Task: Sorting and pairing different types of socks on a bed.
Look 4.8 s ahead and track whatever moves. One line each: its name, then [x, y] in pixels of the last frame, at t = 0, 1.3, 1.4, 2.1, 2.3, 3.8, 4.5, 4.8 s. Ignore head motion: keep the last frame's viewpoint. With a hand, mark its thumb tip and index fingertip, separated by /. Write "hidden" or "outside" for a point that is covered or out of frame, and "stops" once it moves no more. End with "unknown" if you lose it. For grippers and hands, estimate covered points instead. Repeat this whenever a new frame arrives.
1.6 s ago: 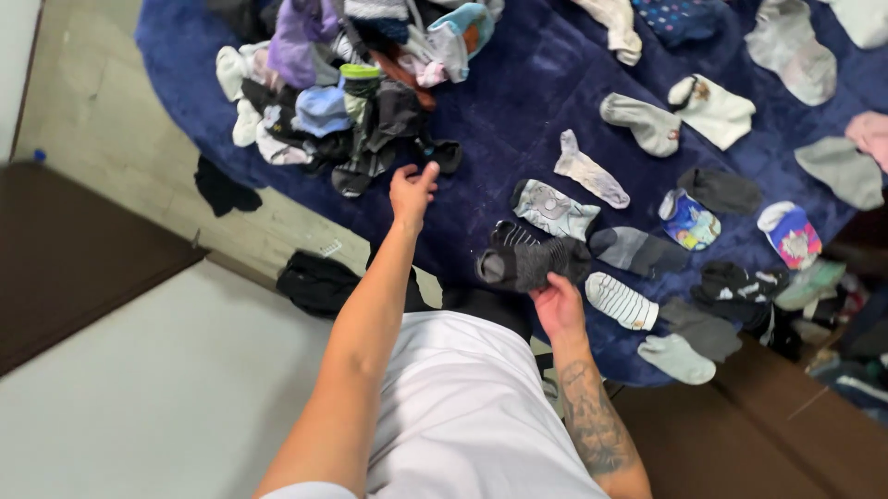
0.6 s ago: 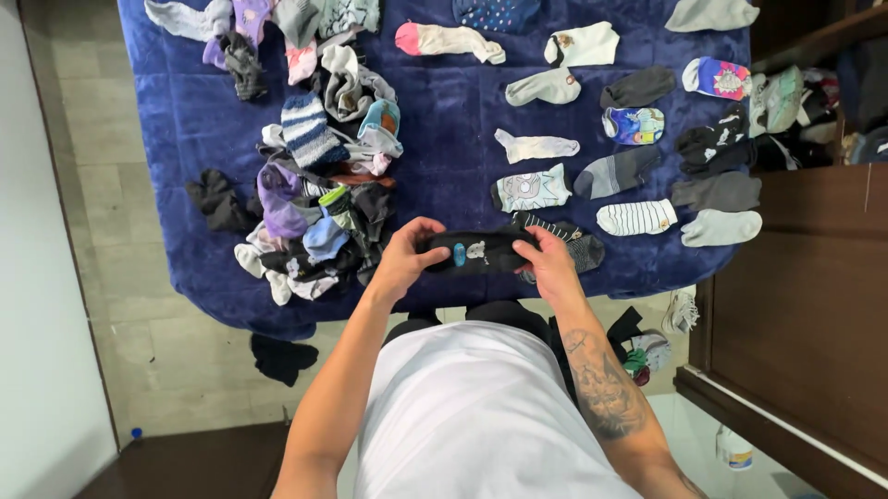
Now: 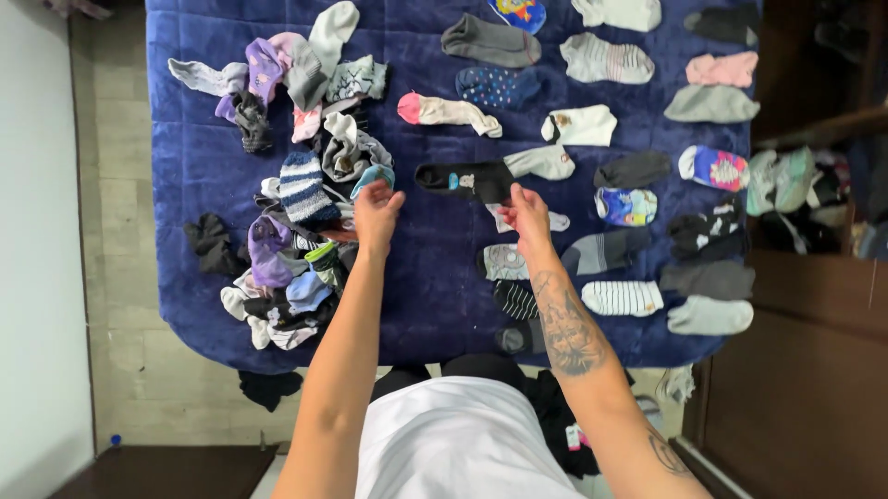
black sock with cartoon figure: [468, 180] [466, 146] stops
rust brown ankle sock: [341, 236] [403, 310] [396, 326] [414, 320] [428, 296] [453, 193] stops
light gray ankle sock with black logo: hidden [382, 244] [382, 244] [382, 244] [382, 244] [454, 294] [446, 278] [440, 238]
black and lime green sock: [325, 263] [325, 263] [325, 263] [325, 263] [325, 263] [325, 263] [325, 263] [344, 277]
left hand: [398, 198]/[383, 188] [305, 301]/[295, 286] [351, 326]/[353, 314] [367, 324]/[362, 316] [381, 299]/[374, 289] [412, 290]/[414, 281] [409, 290]/[405, 287] [348, 308]/[347, 284]
right hand: [514, 186]/[508, 191] [419, 323]/[407, 317] [410, 342]/[399, 331] [450, 332]/[444, 333] [470, 311]/[463, 314] [486, 318]/[485, 304] [499, 300]/[501, 289] [494, 281]/[493, 275]

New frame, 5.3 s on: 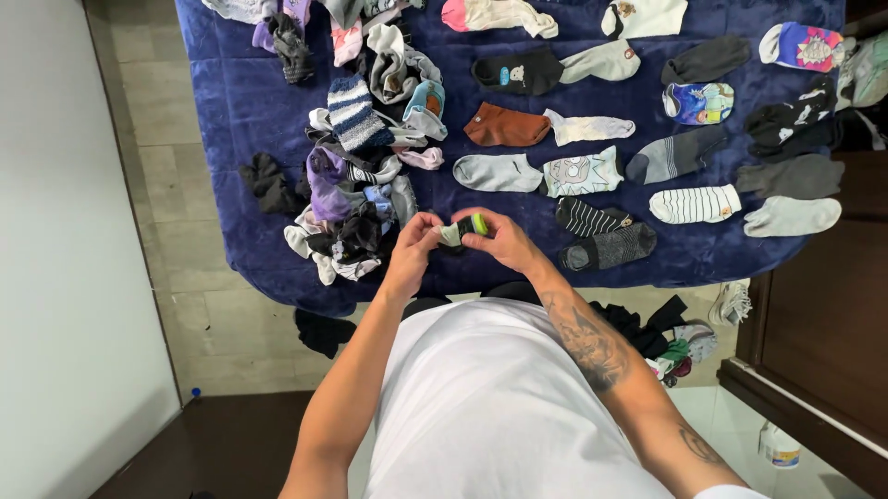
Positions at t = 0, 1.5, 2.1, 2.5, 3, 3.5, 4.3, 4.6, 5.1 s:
black and lime green sock: [462, 230] [580, 233] [559, 220] [547, 265] [540, 200] [518, 256] [524, 214] stops
black sock with gray stripes and toe: hidden [448, 241] [448, 241] [448, 241] [448, 241] [448, 241] [434, 230] [429, 231] [479, 244]
left hand: [440, 230]/[442, 228] [555, 224]/[552, 216] [564, 216]/[559, 205] [589, 246]/[593, 234] [503, 182]/[507, 185] [522, 261]/[523, 257] [432, 246]/[422, 230] [427, 245]/[420, 242] [456, 234]/[465, 234]
right hand: [468, 233]/[471, 220] [624, 217]/[614, 217] [577, 221]/[574, 207] [625, 274]/[558, 255] [611, 218]/[595, 206] [555, 243]/[529, 229] [570, 236]/[571, 234] [515, 245]/[512, 245] [491, 263]/[485, 250]

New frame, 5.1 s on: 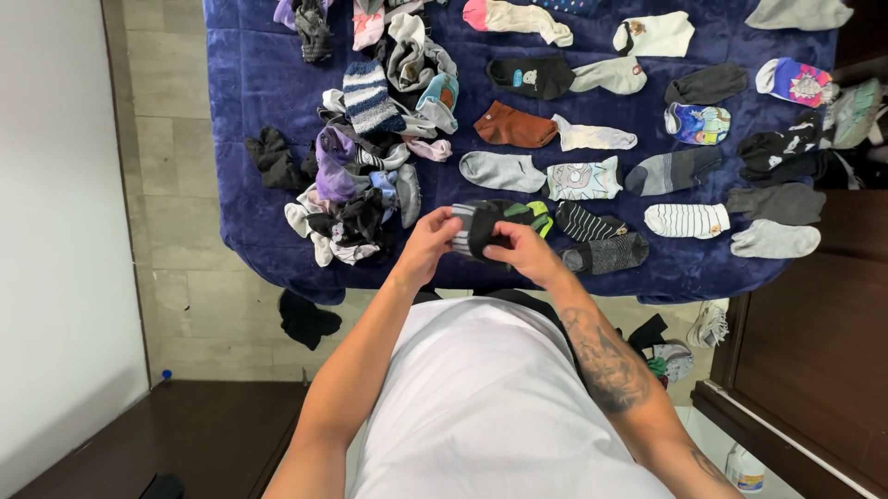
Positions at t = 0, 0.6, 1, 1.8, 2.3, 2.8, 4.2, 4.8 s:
black sock with gray stripes and toe: [477, 230] [501, 256] [542, 232] [556, 176] [530, 157] outside stops
white sock with brown picture: [407, 47] [407, 47] [407, 47] [407, 47] [407, 47] hidden [536, 140] [535, 235]
plain gray sock: hidden hidden hidden hidden hidden hidden [440, 208] [459, 265]
left hand: [456, 217]/[464, 219] [472, 247]/[479, 246] [519, 206]/[524, 203] [514, 139]/[522, 150] [496, 119]/[494, 121] outside [445, 168]/[439, 160] [488, 230]/[493, 243]
right hand: [487, 250]/[482, 237] [536, 257]/[532, 244] [583, 237]/[573, 228] [652, 175]/[646, 166] [609, 110]/[604, 108] outside [570, 118]/[556, 97] [595, 249]/[589, 229]

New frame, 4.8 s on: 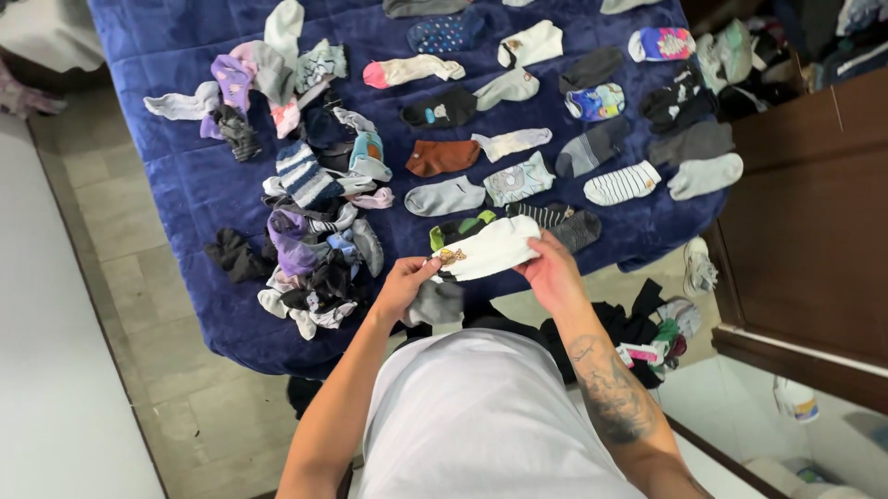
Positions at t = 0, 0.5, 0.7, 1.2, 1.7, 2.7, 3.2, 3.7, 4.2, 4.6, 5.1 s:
white sock with brown picture: [487, 248] [475, 232] [476, 223] [543, 200] [550, 91] [502, 121] [482, 202] hidden hidden hidden hidden
white sock with brown picture: [530, 44] [530, 44] [530, 44] [530, 44] [530, 44] [503, 118] [482, 202] hidden hidden hidden hidden
plain gray sock: [436, 301] [383, 241] [383, 241] [383, 241] [383, 241] [383, 241] [383, 241] [383, 241] [377, 243] [392, 257] [442, 273]
gray sock with thin stripes: [368, 245] [368, 245] [368, 245] [368, 245] [368, 245] [368, 245] [368, 245] [368, 245] [368, 245] [368, 245] [343, 257]
left hand: [436, 260]/[446, 269] [512, 259]/[495, 238] [515, 254]/[499, 235] [508, 206]/[526, 220] [530, 79]/[530, 83] [500, 101]/[493, 96] [478, 180]/[478, 169] [397, 257]/[367, 263] [353, 242]/[361, 246] [322, 261]/[328, 272] [353, 269]/[343, 279]
right hand: [529, 240]/[518, 225] [508, 237]/[493, 242] [507, 238]/[499, 237] [584, 185]/[562, 174] [595, 72]/[585, 73] [532, 97]/[528, 88] [479, 196]/[470, 190] [383, 24]/[368, 35] [390, 251]/[382, 220] [406, 225]/[402, 222] [470, 256]/[478, 247]

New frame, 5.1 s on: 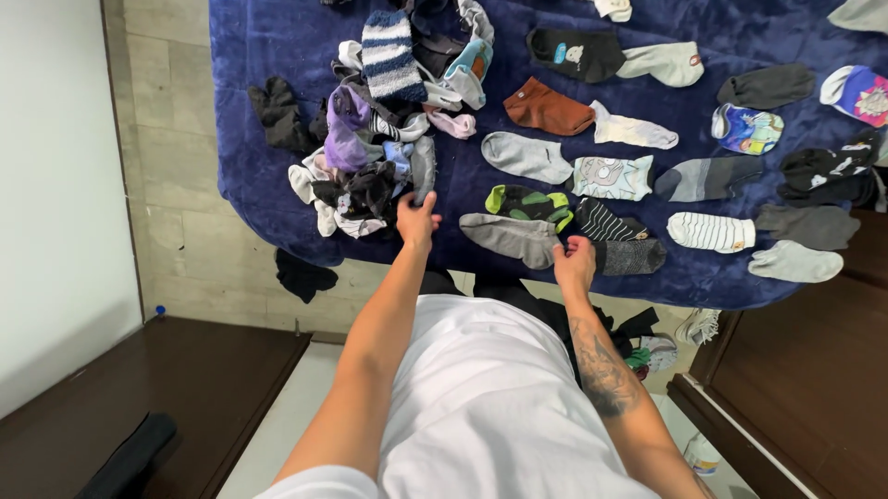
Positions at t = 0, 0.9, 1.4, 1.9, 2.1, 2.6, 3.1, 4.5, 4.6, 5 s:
gray sock with thin stripes: [423, 169] [513, 231] [541, 194] [580, 211] [566, 205] [578, 234] [585, 250] [541, 243] [549, 247] [581, 282]
left hand: [434, 193]/[416, 194] [493, 240]/[485, 240] [517, 208]/[506, 197] [570, 225]/[566, 210] [563, 231]/[554, 226] [563, 248]/[554, 249] [561, 231]/[568, 223] [554, 180]/[552, 209] [572, 172]/[569, 214] [673, 212]/[645, 262]
right hand: [553, 243]/[565, 237] [540, 202]/[514, 202] [553, 200]/[534, 191] [588, 205]/[589, 188] [568, 215]/[566, 214] [569, 239]/[566, 236] [616, 247]/[620, 239] [544, 250]/[541, 230] [560, 258]/[554, 241] [606, 303]/[575, 268]

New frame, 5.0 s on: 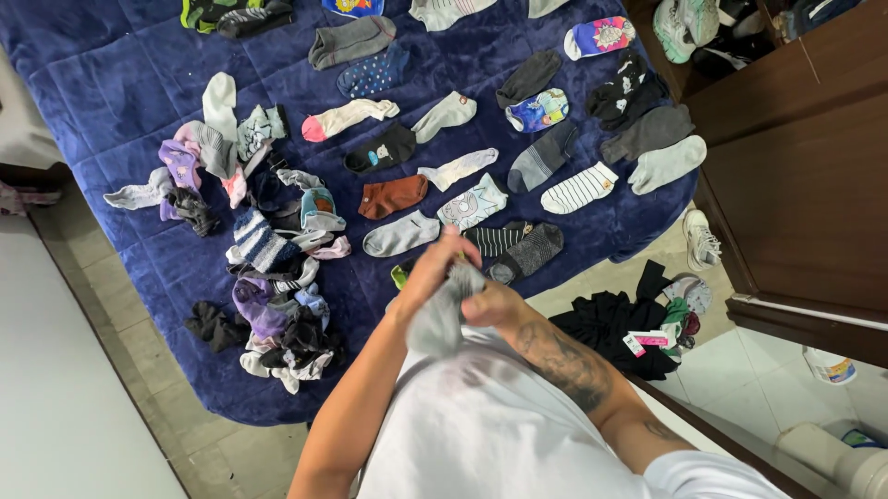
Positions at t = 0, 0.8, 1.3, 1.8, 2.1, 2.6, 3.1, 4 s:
gray sock with thin stripes: [444, 310] [462, 242] [535, 72] [507, 41] stops
pale pink sock with red print: [330, 248] [330, 248] [330, 248] [333, 236] [334, 237] [376, 270] [395, 259] [421, 270]
left hand: [446, 225]/[473, 264] [398, 260]/[397, 254] [456, 96]/[435, 80] [336, 235]/[334, 250] [344, 244]/[352, 246] [361, 282]/[355, 283] [388, 292]/[378, 280] [399, 282]/[388, 269]
right hand: [471, 313]/[436, 302] [512, 210]/[513, 207] [598, 22]/[605, 36] [478, 199]/[478, 205] [430, 227]/[428, 224] [394, 264]/[390, 263] [412, 258]/[402, 256] [429, 272]/[418, 258]

